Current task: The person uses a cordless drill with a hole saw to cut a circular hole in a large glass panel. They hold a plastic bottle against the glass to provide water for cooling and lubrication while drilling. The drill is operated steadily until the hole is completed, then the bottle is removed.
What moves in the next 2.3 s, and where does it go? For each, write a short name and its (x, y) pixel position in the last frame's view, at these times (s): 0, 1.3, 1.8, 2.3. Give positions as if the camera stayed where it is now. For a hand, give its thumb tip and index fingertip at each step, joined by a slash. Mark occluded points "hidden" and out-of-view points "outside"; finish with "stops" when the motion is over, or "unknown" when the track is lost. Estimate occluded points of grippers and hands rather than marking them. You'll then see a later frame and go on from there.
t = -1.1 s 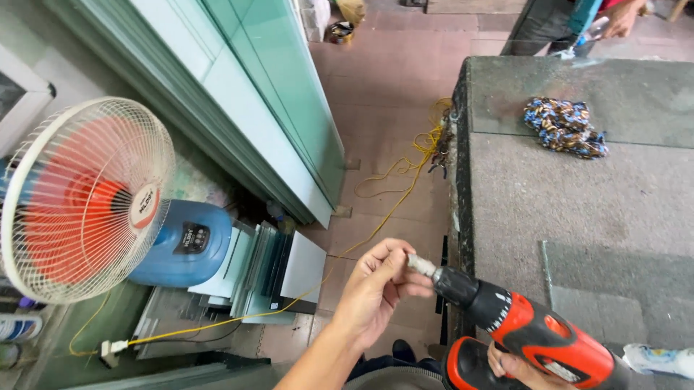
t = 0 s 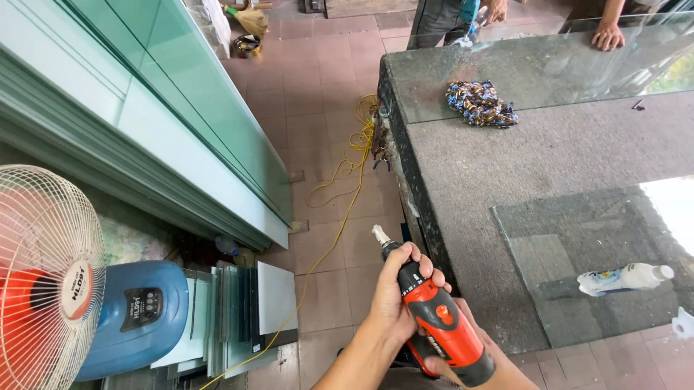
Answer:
red and black cordless drill: (436, 320) (407, 173) (410, 141) (413, 109)
left hand: (412, 249)/(415, 263) (453, 193)/(449, 203) unknown
right hand: (428, 359)/(434, 312) (489, 212)/(492, 215) unknown

